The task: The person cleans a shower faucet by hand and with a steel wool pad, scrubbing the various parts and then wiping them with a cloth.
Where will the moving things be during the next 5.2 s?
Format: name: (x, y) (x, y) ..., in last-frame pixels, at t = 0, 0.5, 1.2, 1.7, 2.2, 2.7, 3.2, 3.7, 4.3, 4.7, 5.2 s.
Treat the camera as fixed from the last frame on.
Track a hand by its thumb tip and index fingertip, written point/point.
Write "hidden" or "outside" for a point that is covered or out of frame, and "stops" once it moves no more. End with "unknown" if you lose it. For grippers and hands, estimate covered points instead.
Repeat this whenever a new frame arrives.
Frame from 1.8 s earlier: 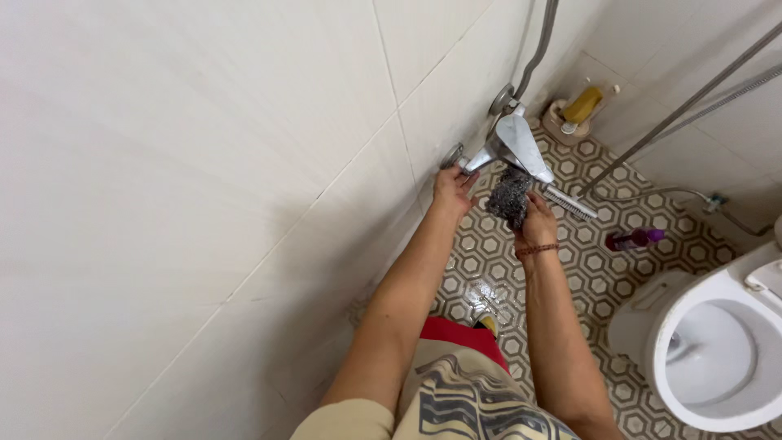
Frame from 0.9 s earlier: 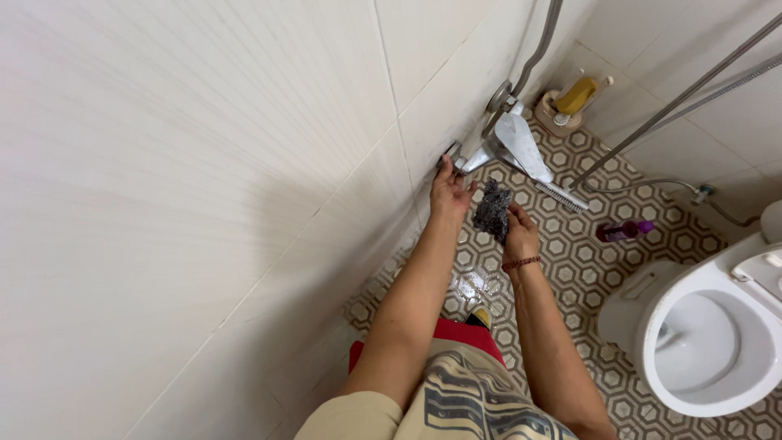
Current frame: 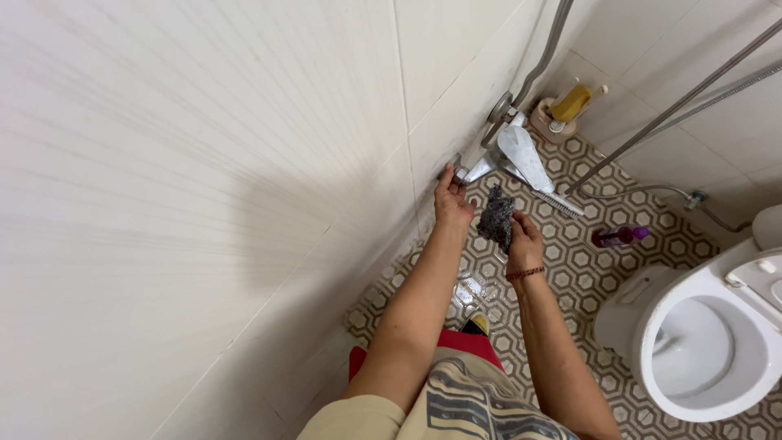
gray steel wool pad: (496, 219) (498, 221) (505, 227) (461, 160) (457, 159) (457, 167) (461, 156) (459, 177) (464, 151) (475, 190) (460, 197)
left hand: (451, 166)/(456, 170) (444, 170)/(454, 170) (442, 166)/(451, 166) (446, 177)/(459, 166) (444, 180)/(457, 169) (445, 183)/(458, 173) (441, 185)/(454, 174) (438, 187)/(455, 172) (433, 176)/(451, 165) (439, 176)/(438, 180) (448, 167)/(454, 172)
right hand: (515, 219)/(510, 210) (516, 223)/(512, 214) (521, 229)/(517, 219) (454, 178)/(471, 151) (451, 177)/(456, 159) (453, 186)/(450, 170) (464, 170)/(465, 159) (455, 191)/(451, 182) (454, 167)/(454, 154) (487, 193)/(488, 189) (465, 197)/(454, 188)

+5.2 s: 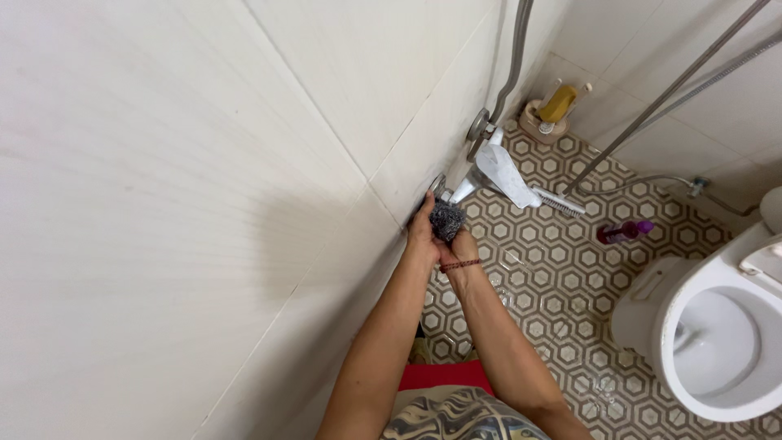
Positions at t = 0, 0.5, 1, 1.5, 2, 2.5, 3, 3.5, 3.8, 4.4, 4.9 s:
gray steel wool pad: (447, 220) (440, 200) (431, 217) (459, 258) (457, 256) (432, 216) (430, 215) (431, 206) (431, 208) (430, 213) (429, 220)
left hand: (428, 194)/(437, 196) (427, 203)/(441, 195) (419, 200)/(433, 192) (426, 199)/(438, 196) (428, 200)/(433, 201) (427, 207)/(436, 207) (421, 210)/(430, 205) (422, 200)/(432, 192) stops
right hand: (452, 220)/(440, 211) (449, 221)/(446, 196) (446, 231)/(438, 216) (466, 242)/(476, 242) (464, 244)/(467, 229) (428, 217)/(440, 186) (424, 208)/(443, 183) (421, 198)/(444, 179) (426, 200)/(445, 176) (430, 204)/(446, 187) (424, 201)/(439, 175)

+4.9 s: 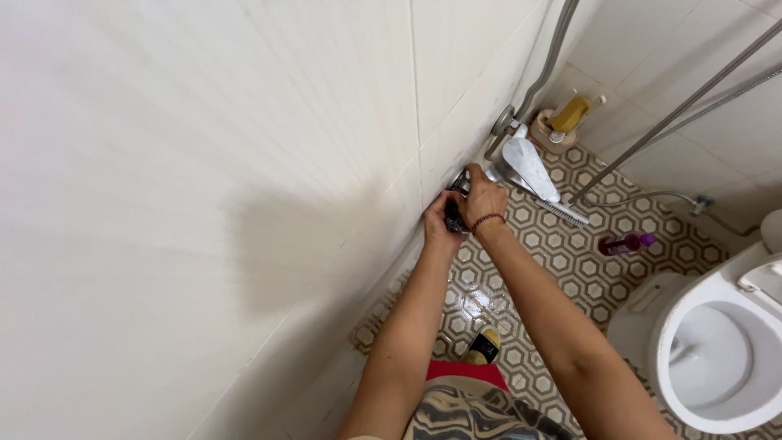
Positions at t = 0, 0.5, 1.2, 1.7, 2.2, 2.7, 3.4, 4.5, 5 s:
gray steel wool pad: (455, 214) (453, 210) (454, 206) (451, 207) (449, 208) (483, 219) (472, 193) (476, 203) (474, 201)
left hand: (444, 192)/(454, 197) (448, 191)/(459, 189) (448, 184)/(446, 182) (446, 191)/(449, 189) (445, 189)/(441, 187) (444, 201)/(462, 200) (445, 194)/(460, 196) (458, 196)/(457, 198) (460, 202)/(448, 205)
right hand: (451, 194)/(468, 169) (454, 196)/(466, 172) (450, 191)/(464, 171) (453, 190)/(464, 173) (451, 190)/(462, 174) (501, 203)/(501, 202) (460, 195)/(469, 191) (497, 194)/(480, 186) (494, 195)/(480, 187)

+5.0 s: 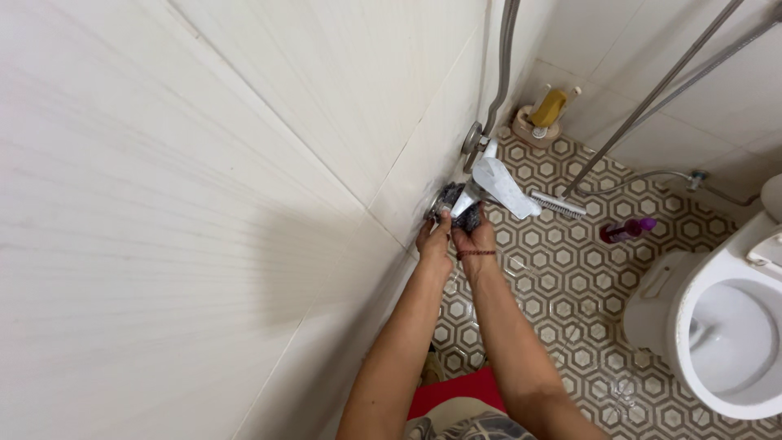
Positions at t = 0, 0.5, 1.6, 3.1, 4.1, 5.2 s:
gray steel wool pad: (461, 209) (458, 211) (459, 192) (459, 204) (502, 228) (453, 204)
left hand: (446, 213)/(437, 216) (444, 210)/(440, 209) (446, 208)/(444, 212) (444, 209)/(445, 213) (438, 204)/(441, 203) (427, 210)/(452, 201)
right hand: (481, 201)/(466, 194) (468, 207)/(460, 199) (479, 189)/(468, 180) (472, 205)/(465, 194) (528, 231)/(514, 215) (454, 216)/(449, 200)

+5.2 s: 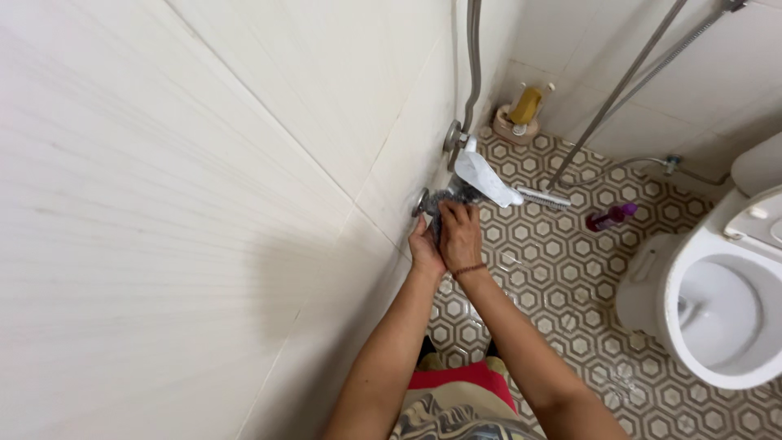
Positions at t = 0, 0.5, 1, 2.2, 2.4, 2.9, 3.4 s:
gray steel wool pad: (445, 205) (438, 196) (545, 202) (467, 130) (486, 139) (457, 107) (451, 113)
left hand: (421, 214)/(445, 204) (426, 221)/(448, 207) (450, 194)/(438, 184) (456, 142)/(441, 139) (456, 146)/(444, 144) (457, 144)/(448, 140) (458, 154)/(448, 148)
right hand: (446, 217)/(440, 202) (444, 208)/(442, 188) (548, 204)/(547, 192) (466, 115)/(467, 117) (488, 126)/(490, 123) (458, 106)/(458, 98) (452, 121)/(451, 115)

